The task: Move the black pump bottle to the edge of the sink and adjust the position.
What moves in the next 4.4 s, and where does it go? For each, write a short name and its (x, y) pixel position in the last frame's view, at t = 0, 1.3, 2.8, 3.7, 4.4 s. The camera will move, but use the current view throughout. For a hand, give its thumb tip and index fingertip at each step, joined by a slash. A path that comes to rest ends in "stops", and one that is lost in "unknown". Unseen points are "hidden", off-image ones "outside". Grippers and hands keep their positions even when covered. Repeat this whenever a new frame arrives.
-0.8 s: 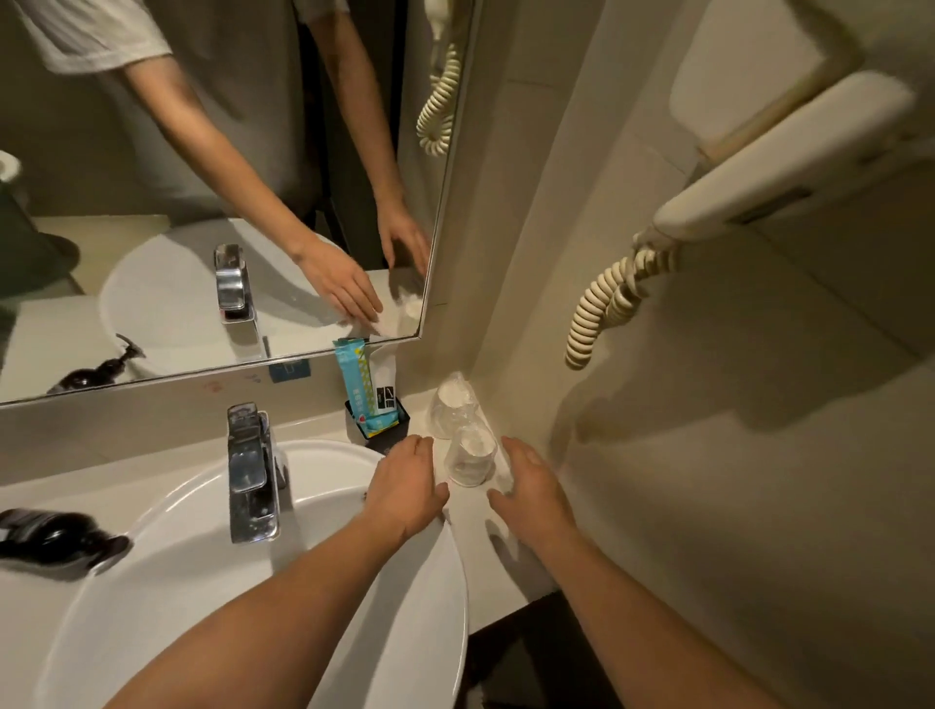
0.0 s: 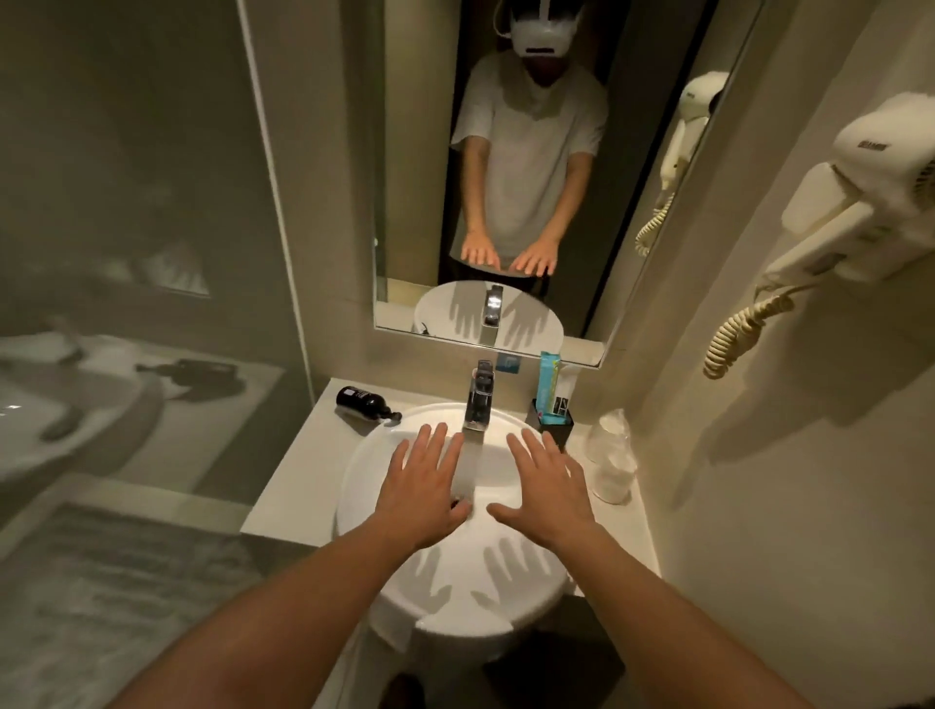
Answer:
black pump bottle: (365, 403) (365, 403) (372, 385) (395, 372) (404, 379)
left hand: (473, 496)/(456, 430) (334, 420)/(332, 375) (381, 395)/(367, 380) (399, 383)/(395, 362) (406, 390)/(404, 371)
right hand: (482, 499)/(512, 430) (370, 411)/(386, 388) (379, 381)/(399, 375) (399, 362)/(402, 359) (410, 373)/(411, 366)

